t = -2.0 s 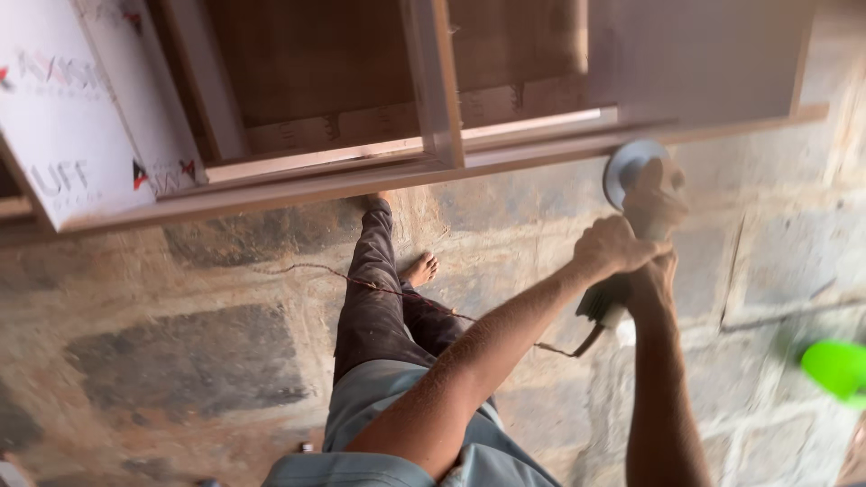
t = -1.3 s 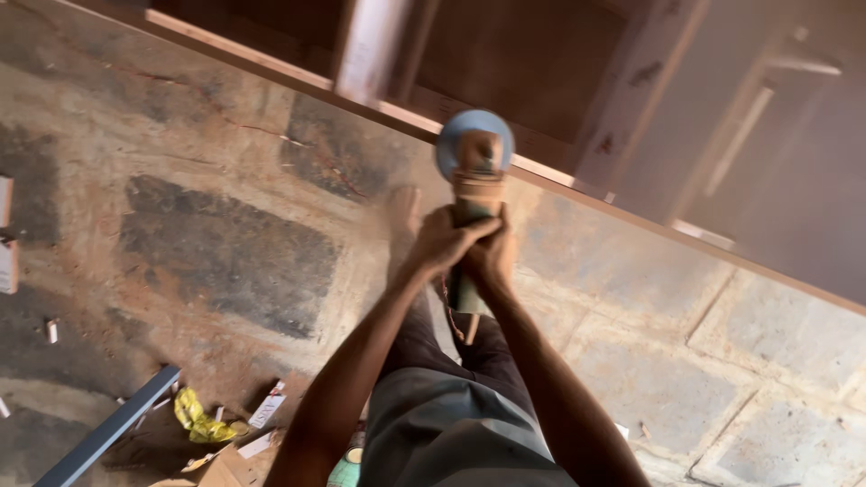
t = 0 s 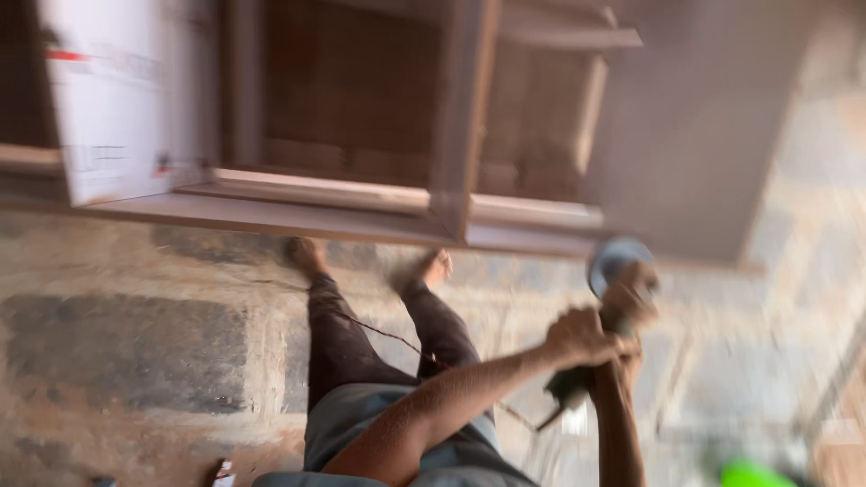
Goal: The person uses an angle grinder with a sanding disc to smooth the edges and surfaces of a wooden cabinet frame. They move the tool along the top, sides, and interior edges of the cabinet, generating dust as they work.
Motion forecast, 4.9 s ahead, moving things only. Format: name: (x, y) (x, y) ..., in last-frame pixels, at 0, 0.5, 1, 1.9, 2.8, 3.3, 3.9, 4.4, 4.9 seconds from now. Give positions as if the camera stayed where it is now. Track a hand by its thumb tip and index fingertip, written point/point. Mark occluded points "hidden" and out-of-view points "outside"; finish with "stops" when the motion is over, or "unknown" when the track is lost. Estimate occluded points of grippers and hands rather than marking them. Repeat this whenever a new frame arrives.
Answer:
angle grinder with blue sanding disc: (618, 314) (367, 117) outside outside outside outside outside outside outside
left hand: (636, 351)/(594, 336) (364, 120)/(367, 102) outside outside outside outside outside outside outside
right hand: (622, 326)/(613, 313) (374, 146)/(390, 123) outside outside outside outside outside outside outside

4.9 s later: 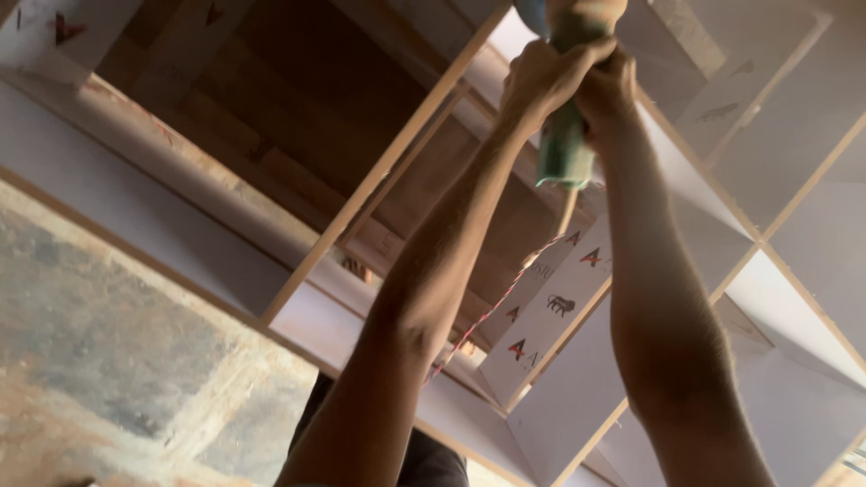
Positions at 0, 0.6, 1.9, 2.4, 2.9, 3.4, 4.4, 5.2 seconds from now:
angle grinder with blue sanding disc: (582, 30) (398, 283) (514, 180) (442, 247) outside outside (733, 359) outside
left hand: (604, 51)/(554, 76) (410, 294)/(419, 280) (527, 208)/(525, 200) (455, 264)/(456, 264) outside outside (764, 381)/(729, 351) outside
right hand: (557, 60)/(565, 56) (387, 300)/(396, 273) (510, 199)/(519, 175) (437, 265)/(439, 254) outside outside (725, 360)/(729, 352) outside

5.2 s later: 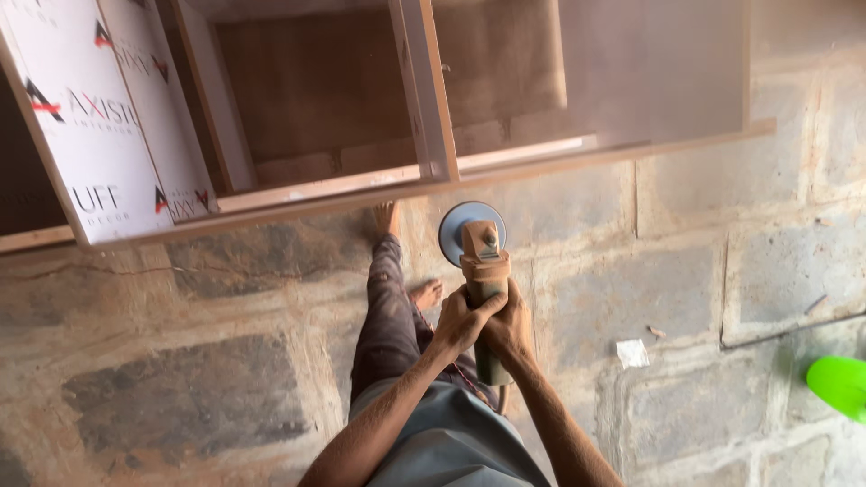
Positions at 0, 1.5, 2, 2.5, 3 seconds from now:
angle grinder with blue sanding disc: (487, 285) (752, 203) (592, 247) (640, 226) (830, 194)
left hand: (502, 298)/(491, 289) (782, 212)/(752, 222) (625, 244)/(601, 230) (666, 223)/(658, 223) (862, 196)/(826, 200)
right hand: (469, 300)/(489, 284) (738, 215)/(744, 213) (589, 266)/(596, 231) (642, 241)/(648, 212) (816, 200)/(818, 192)

